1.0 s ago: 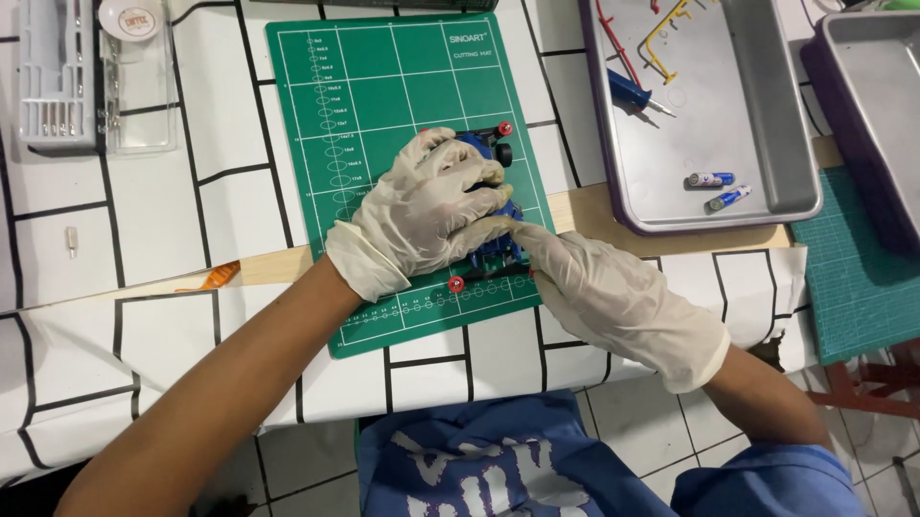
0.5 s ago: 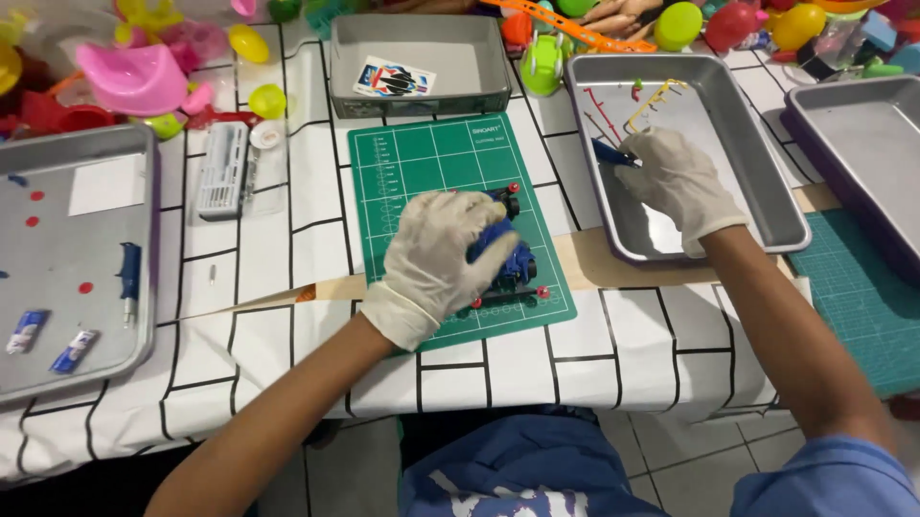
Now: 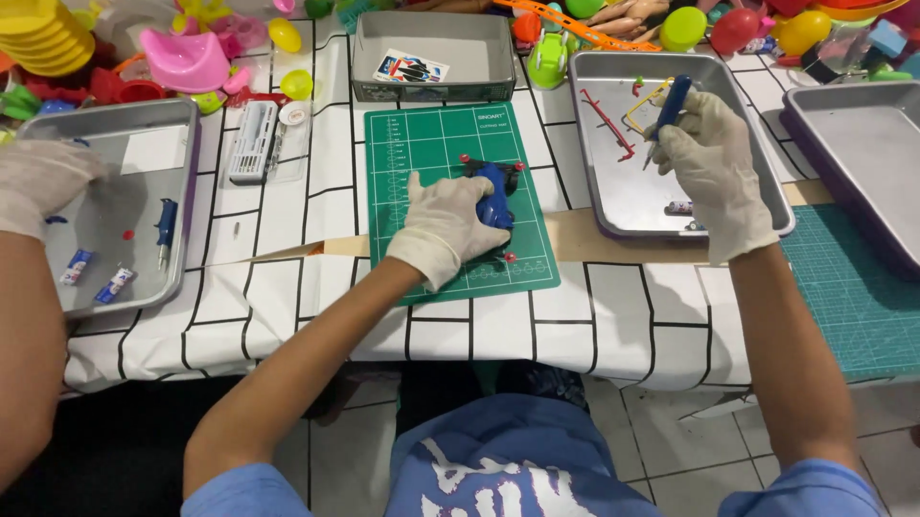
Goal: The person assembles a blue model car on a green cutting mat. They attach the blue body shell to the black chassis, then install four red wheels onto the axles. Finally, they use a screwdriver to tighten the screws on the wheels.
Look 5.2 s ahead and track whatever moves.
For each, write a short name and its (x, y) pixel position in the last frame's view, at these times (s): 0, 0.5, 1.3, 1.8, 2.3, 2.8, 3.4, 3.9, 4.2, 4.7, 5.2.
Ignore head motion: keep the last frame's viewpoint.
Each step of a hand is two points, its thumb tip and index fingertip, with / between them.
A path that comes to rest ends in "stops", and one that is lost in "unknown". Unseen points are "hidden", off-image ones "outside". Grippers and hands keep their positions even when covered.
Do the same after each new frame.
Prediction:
blue model car: (489, 205) (458, 213) (465, 213) (467, 212) (467, 210) (465, 209) (463, 225) stops
blue-handled screwdriver: (666, 119) (586, 174) (536, 176) (528, 176) (514, 177) (526, 169) (515, 140) (517, 143) (518, 141) (516, 141) (526, 118)
left hand: (507, 234)/(490, 204) (424, 227)/(468, 193) (483, 222)/(493, 199) (482, 223)/(494, 200) (483, 219)/(494, 196) (480, 219)/(494, 195) (482, 237)/(495, 213) (480, 235)/(490, 217) (482, 235)/(492, 216) (480, 243)/(488, 220) (477, 234)/(490, 203)
right hand: (662, 133)/(661, 105) (581, 171)/(573, 160) (539, 200)/(530, 187) (529, 206)/(522, 186) (515, 206)/(505, 198) (512, 204)/(529, 184) (516, 160)/(515, 150) (516, 162)/(511, 153) (514, 162)/(507, 152) (505, 164)/(517, 159) (517, 128)/(518, 124)

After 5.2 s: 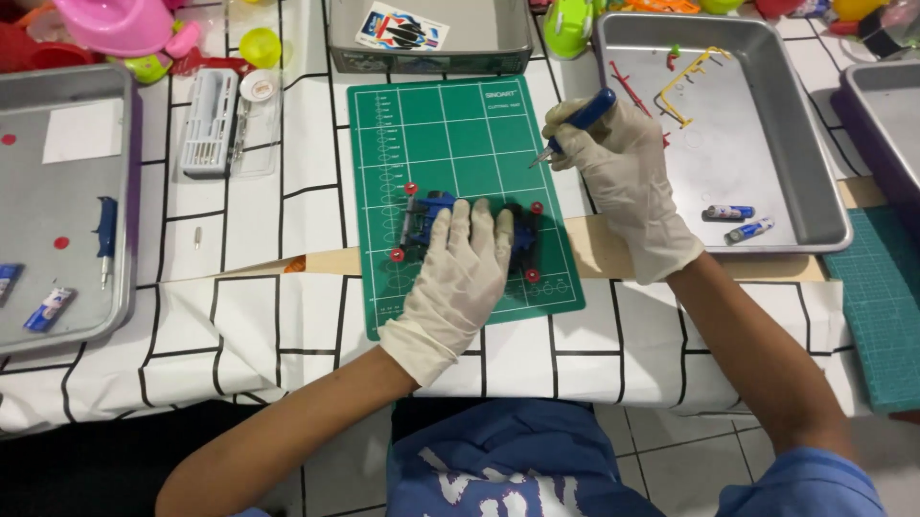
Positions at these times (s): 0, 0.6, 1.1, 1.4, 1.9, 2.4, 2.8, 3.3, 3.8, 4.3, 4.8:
blue model car: (469, 231) (493, 240) (492, 244) (493, 246) (489, 243) (507, 258) (510, 260) (509, 255) (492, 244) (496, 251) (508, 263)
blue-handled screwdriver: (574, 126) (479, 139) (476, 153) (472, 153) (452, 142) (427, 210) (430, 217) (428, 234) (400, 258) (699, 172) (682, 205)
left hand: (491, 249)/(507, 212) (522, 290)/(529, 244) (525, 291)/(533, 244) (525, 291)/(533, 247) (517, 280)/(528, 232) (539, 313)/(535, 261) (553, 322)/(541, 265) (523, 308)/(514, 248) (517, 312)/(510, 252) (537, 304)/(532, 235) (512, 204)/(496, 136)
right hand: (550, 127)/(550, 121) (473, 147)/(467, 139) (472, 159)/(463, 151) (469, 160)/(459, 152) (437, 161)/(447, 156) (424, 227)/(417, 219) (428, 230)/(420, 221) (428, 248)/(404, 234) (394, 263)/(419, 247) (676, 183)/(695, 168) (655, 171)/(674, 148)

